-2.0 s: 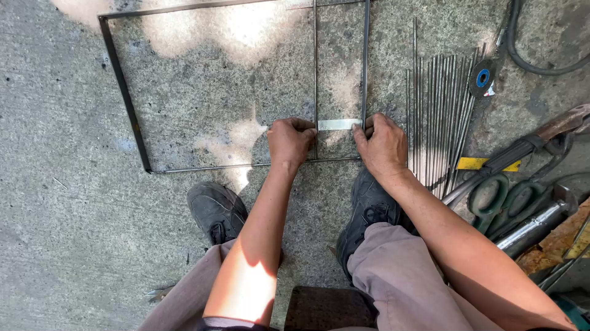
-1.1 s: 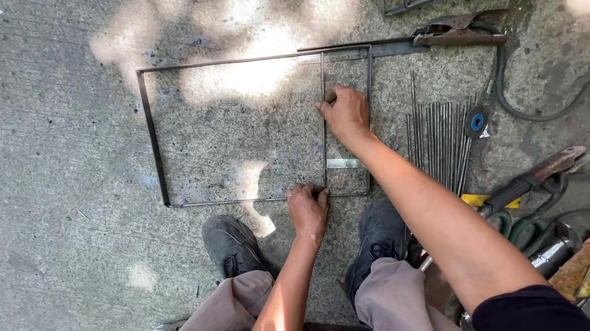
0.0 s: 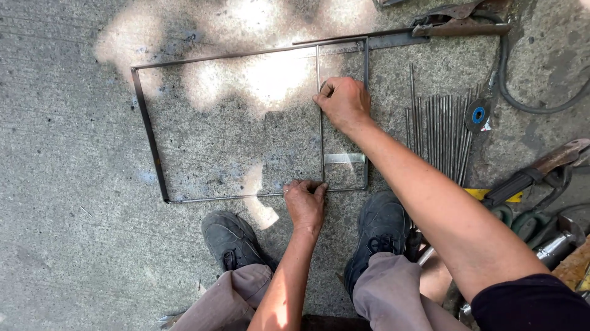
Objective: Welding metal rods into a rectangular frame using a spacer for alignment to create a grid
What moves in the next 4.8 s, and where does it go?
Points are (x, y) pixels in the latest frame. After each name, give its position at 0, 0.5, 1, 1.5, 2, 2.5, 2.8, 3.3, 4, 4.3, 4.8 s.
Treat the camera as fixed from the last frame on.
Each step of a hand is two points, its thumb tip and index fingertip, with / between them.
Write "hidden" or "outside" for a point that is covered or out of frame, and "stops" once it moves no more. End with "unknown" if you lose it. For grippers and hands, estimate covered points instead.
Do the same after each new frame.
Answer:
left hand: (327, 187)/(322, 188) (327, 187)/(321, 188) (300, 112)/(288, 44) (325, 125)/(299, 53) (327, 123)/(296, 54) (321, 176)/(314, 177) (321, 179)/(315, 179) (320, 180)/(316, 183) (318, 175)/(314, 176) (320, 155)/(319, 152) (320, 152)/(319, 151)
right hand: (318, 101)/(322, 104) (321, 101)/(324, 103) (330, 100)/(335, 105) (327, 92)/(330, 97) (322, 91)/(330, 93) (335, 195)/(336, 191) (331, 194)/(330, 191) (330, 191)/(330, 189) (340, 182)/(340, 179) (363, 161)/(367, 152) (363, 158)/(366, 150)

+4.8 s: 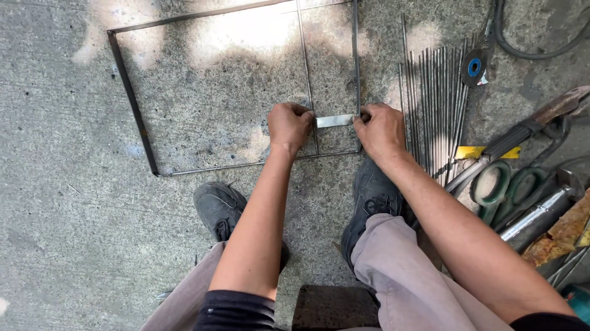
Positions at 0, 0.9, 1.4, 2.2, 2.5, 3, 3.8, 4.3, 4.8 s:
pink-tipped welding electrode holder: (531, 125) (531, 125) (531, 125) (531, 125) (531, 125) (531, 131) outside (466, 186) (408, 216)
left hand: (314, 116)/(312, 116) (319, 119)/(309, 114) (320, 119)/(314, 117) (307, 117)/(305, 117) (291, 159)/(285, 156) (294, 159)/(289, 156) (300, 164)/(288, 158) (301, 164)/(287, 161) (295, 163)/(278, 156)
right hand: (358, 121)/(361, 113) (351, 120)/(359, 109) (321, 160)/(328, 156) (320, 155)/(326, 149) (317, 156)/(329, 150) (441, 161)/(440, 153) outside (468, 217)/(464, 193) (397, 231)/(405, 210)

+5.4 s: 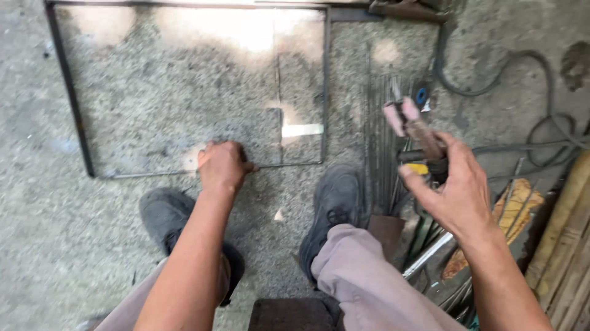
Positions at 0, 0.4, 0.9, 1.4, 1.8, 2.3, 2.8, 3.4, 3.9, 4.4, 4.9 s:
pink-tipped welding electrode holder: (433, 156) (500, 158) (504, 148) (407, 180) (453, 174) outside outside (453, 184) (543, 233) (476, 236) outside
left hand: (255, 170)/(241, 164) (256, 167)/(241, 162) (259, 164)/(243, 161) (257, 163)/(242, 159) (306, 146)/(287, 168) (553, 277)/(572, 220) outside/(549, 152) (464, 207)/(406, 154) (520, 261)/(484, 189) (424, 219)/(463, 211) (523, 262)/(498, 223)
right hand: (407, 173)/(439, 134) (440, 154)/(495, 142) (571, 146)/(486, 115) (397, 200)/(386, 170) (437, 207)/(452, 136) outside outside outside (566, 216)/(549, 219) (540, 222)/(548, 202) (484, 248)/(557, 157)

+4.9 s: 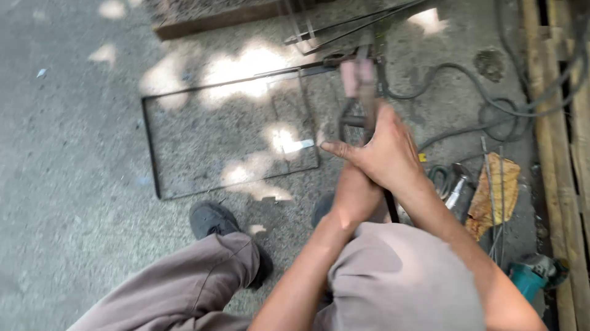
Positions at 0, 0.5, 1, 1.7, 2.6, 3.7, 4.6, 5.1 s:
pink-tipped welding electrode holder: (369, 124) (382, 150) (368, 169) (330, 199) (321, 200) (322, 199) (325, 204) (340, 186)
left hand: (375, 165)/(369, 155) (354, 173)/(362, 174) (311, 168)/(314, 166) (272, 189)/(276, 146) (273, 193)/(274, 157) (272, 193)/(276, 147) (261, 166)/(278, 146) (264, 164)/(279, 148)
right hand: (326, 147)/(365, 107) (369, 161)/(371, 155) (351, 199)/(372, 180) (327, 229)/(348, 207) (317, 228)/(335, 208) (317, 228)/(334, 208) (318, 232)/(338, 212) (333, 213)/(357, 196)

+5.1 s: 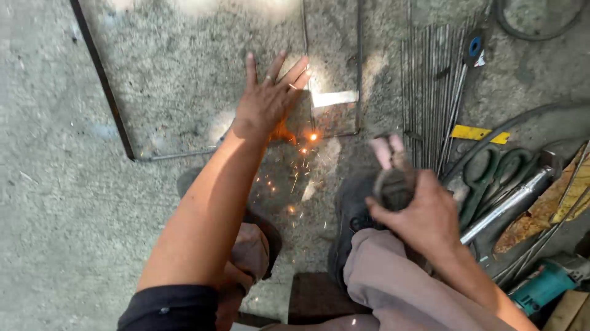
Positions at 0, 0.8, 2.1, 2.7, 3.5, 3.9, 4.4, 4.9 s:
small flat silver spacer strip: (336, 98) (346, 93) (282, 77) (295, 67) (295, 67) (295, 67) (295, 67) (294, 81)
thin steel rod: hidden hidden hidden (352, 75) outside outside (248, 54) (262, 81)
pink-tipped welding electrode holder: (401, 179) (562, 132) (525, 130) stops
left hand: (281, 98)/(306, 74) (323, 96)/(316, 105) (257, 82)/(251, 85) (347, 102)/(349, 102) outside outside (258, 61)/(255, 73) (263, 95)/(261, 91)
right hand: (375, 203)/(412, 184) (547, 136)/(574, 134) (404, 118)/(419, 120) (357, 51)/(362, 51) (311, 2)/(330, 12) (317, 10)/(329, 18) (309, 12)/(321, 14) (316, 91)/(332, 90)

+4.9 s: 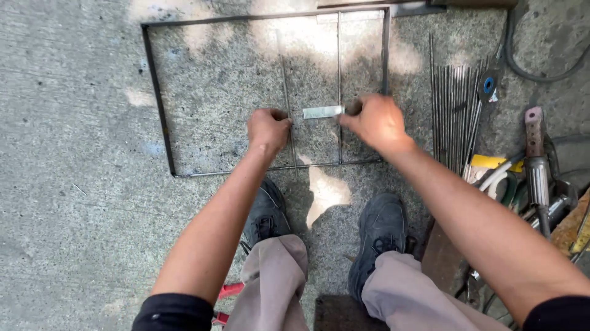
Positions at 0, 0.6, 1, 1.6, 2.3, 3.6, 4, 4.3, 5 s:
small flat silver spacer strip: (324, 112) (320, 123) (306, 145) (304, 143) (310, 138) (318, 136) stops
thin steel rod: (289, 110) (291, 97) (289, 99) (290, 97) (289, 91) (294, 94) stops
pink-tipped welding electrode holder: (536, 159) (536, 159) (536, 159) (536, 159) (536, 159) (536, 159) (541, 170) (556, 173) (447, 205)
left hand: (289, 123)/(287, 120) (294, 132)/(293, 130) (289, 127)/(288, 126) (292, 125)/(289, 124) (290, 126)/(289, 124) (278, 114)/(272, 114) (314, 105)/(307, 106) (368, 135)/(370, 134) (348, 163)/(348, 157)
right hand: (338, 121)/(352, 121) (343, 111)/(356, 108) (332, 141)/(339, 147) (328, 144)/(337, 147) (333, 134)/(340, 137) (488, 133)/(499, 131) (525, 187)/(549, 188) (535, 188)/(549, 178) (417, 243)/(454, 203)

